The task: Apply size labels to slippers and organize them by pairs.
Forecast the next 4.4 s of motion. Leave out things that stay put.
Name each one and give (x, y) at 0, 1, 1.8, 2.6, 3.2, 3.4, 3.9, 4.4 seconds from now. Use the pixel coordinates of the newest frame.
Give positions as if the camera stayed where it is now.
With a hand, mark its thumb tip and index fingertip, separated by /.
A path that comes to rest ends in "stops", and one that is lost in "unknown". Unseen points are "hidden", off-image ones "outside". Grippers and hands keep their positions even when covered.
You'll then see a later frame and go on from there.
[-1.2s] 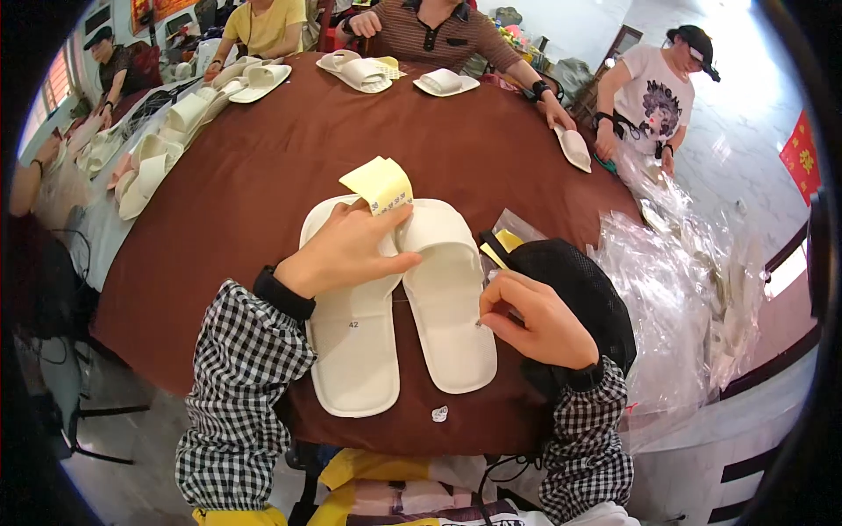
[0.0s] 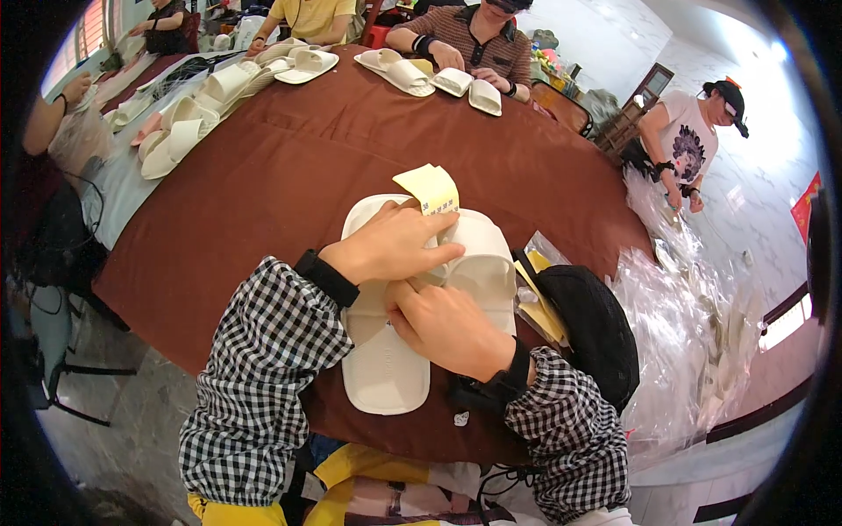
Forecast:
white slipper: (383, 310) (386, 308) (385, 307) (377, 306) (379, 305) (375, 304) (376, 304) (362, 284)
white slipper: (476, 292) (476, 292) (476, 292) (476, 292) (476, 292) (476, 292) (470, 303) (443, 288)
yellow size label sheet: (429, 188) (426, 189) (426, 189) (421, 189) (424, 190) (421, 188) (426, 187) (403, 163)
left hand: (457, 252)/(449, 227) (454, 252)/(450, 223) (453, 253)/(447, 223) (444, 253)/(444, 222) (438, 265)/(444, 217) (433, 275)/(441, 215) (431, 274)/(447, 218) (417, 238)/(428, 187)
right hand: (399, 314)/(403, 303) (442, 356)/(403, 323) (433, 348)/(391, 317) (423, 355)/(384, 319) (415, 357)/(392, 325) (454, 333)/(445, 314) (489, 311)/(507, 294) (473, 300)/(491, 255)

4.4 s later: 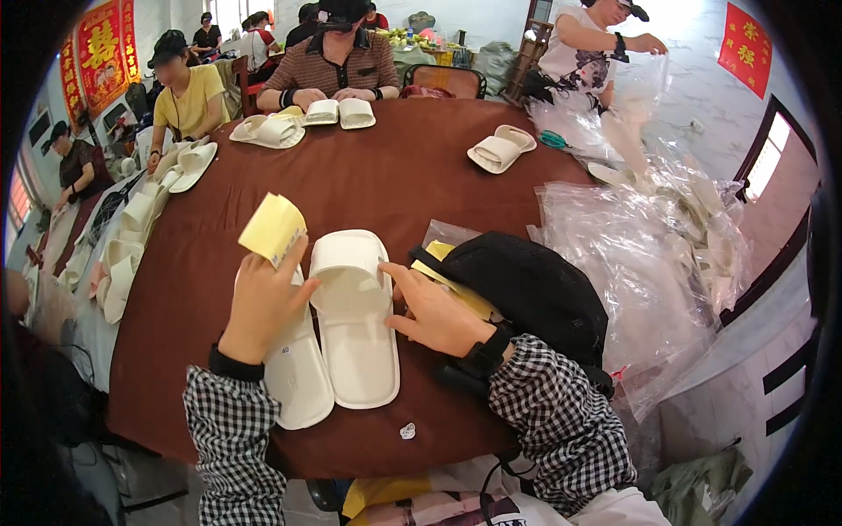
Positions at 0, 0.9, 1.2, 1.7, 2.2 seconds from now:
white slipper: (287, 345) (272, 327) (275, 326) (196, 309) (166, 301)
white slipper: (354, 318) (351, 309) (351, 309) (256, 288) (223, 278)
yellow size label sheet: (272, 229) (371, 354) (380, 353) (237, 327) (201, 311)
left hand: (316, 285)/(302, 237) (394, 421)/(385, 364) (396, 407)/(389, 363) (265, 383)/(262, 351) (233, 354)/(226, 315)
right hand: (389, 316)/(387, 268) (392, 231)/(395, 216) (433, 91)/(438, 84) (490, 164)/(495, 149) (494, 162)/(510, 142)

